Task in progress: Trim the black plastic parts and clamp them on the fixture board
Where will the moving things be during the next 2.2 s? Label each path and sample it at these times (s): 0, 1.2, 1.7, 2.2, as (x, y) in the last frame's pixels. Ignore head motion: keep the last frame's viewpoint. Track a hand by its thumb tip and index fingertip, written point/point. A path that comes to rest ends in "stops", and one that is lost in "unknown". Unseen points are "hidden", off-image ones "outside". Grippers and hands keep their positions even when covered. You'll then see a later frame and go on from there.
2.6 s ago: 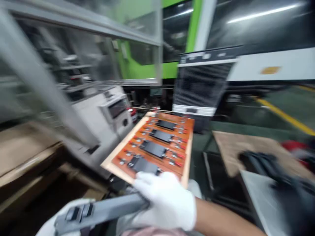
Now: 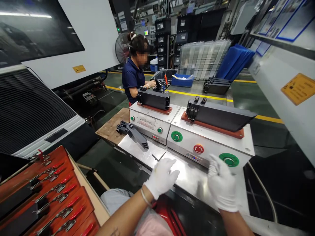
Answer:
left hand: (177, 171)/(177, 161) (111, 201)/(115, 196) stops
right hand: (207, 162)/(206, 156) (199, 87)/(199, 94) (196, 89)/(197, 93) unknown

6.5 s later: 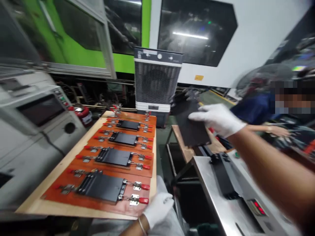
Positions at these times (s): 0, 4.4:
left hand: (171, 199)/(173, 196) (116, 112)/(111, 108)

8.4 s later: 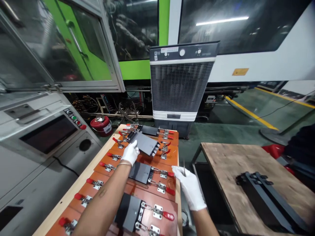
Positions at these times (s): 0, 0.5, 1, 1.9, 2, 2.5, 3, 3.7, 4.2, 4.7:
black plastic housing: (144, 142) outside hidden hidden hidden hidden hidden hidden hidden hidden
thin metal trimming tool: (185, 169) outside hidden hidden hidden hidden hidden hidden hidden hidden
right hand: (173, 168)/(172, 168) outside unknown

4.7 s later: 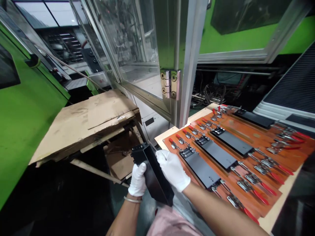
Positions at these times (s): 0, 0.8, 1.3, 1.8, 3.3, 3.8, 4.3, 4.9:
black plastic housing: (154, 174) (150, 184) (127, 175) (125, 173) (157, 180) (158, 180) (158, 180) (157, 183)
thin metal trimming tool: (155, 151) (155, 150) (171, 147) hidden (171, 145) (170, 145) (168, 157) (170, 146)
left hand: (145, 163)/(144, 158) (145, 165)/(150, 165) (127, 157)/(130, 158) (117, 166)/(124, 165) (152, 163)/(159, 171) (154, 162)/(159, 166) (154, 163)/(159, 168) (153, 163)/(160, 165)
right hand: (158, 152)/(157, 161) (159, 152)/(158, 157) (172, 151)/(171, 153) (137, 132)/(138, 133) (176, 149)/(171, 150) (174, 149)/(172, 153) (175, 159)/(172, 162) (177, 149)/(173, 151)

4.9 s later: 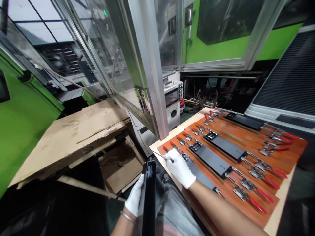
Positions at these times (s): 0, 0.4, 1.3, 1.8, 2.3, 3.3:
black plastic housing: (149, 197) (150, 193) (150, 181) (152, 182) hidden (146, 170)
thin metal trimming tool: (160, 155) (156, 180) (158, 191) (160, 171) (158, 188) (159, 190)
left hand: (144, 174)/(152, 176) (147, 172)/(154, 175) (146, 162)/(154, 165) (147, 160)/(155, 166) unknown
right hand: (168, 159)/(163, 161) (164, 180)/(159, 183) (167, 194)/(162, 196) (167, 175)/(162, 178) (167, 189)/(163, 194) (167, 192)/(162, 194)

